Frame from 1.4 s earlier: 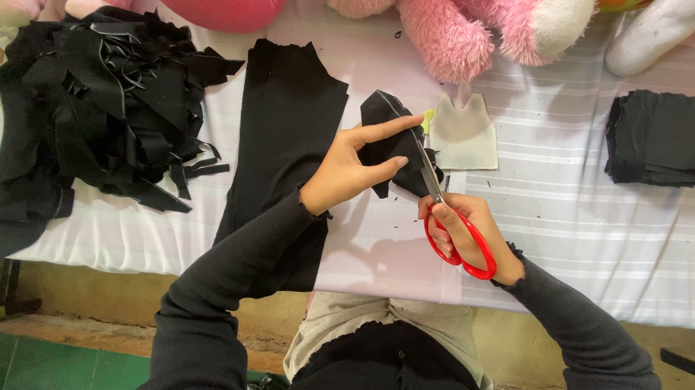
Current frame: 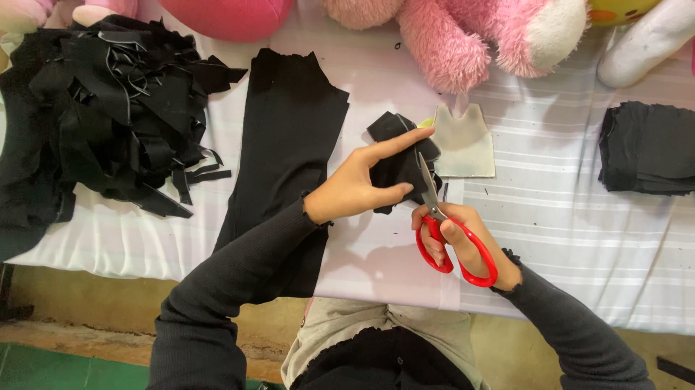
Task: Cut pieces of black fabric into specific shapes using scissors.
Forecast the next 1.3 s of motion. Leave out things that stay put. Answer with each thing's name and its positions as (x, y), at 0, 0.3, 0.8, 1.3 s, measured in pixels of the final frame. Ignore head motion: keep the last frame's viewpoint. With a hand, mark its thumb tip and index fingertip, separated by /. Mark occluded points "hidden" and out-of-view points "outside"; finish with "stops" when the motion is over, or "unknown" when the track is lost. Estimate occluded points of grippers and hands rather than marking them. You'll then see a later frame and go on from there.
left hand: (411, 186)/(430, 124) (418, 188)/(431, 120) (420, 190)/(429, 134) (424, 190)/(429, 128)

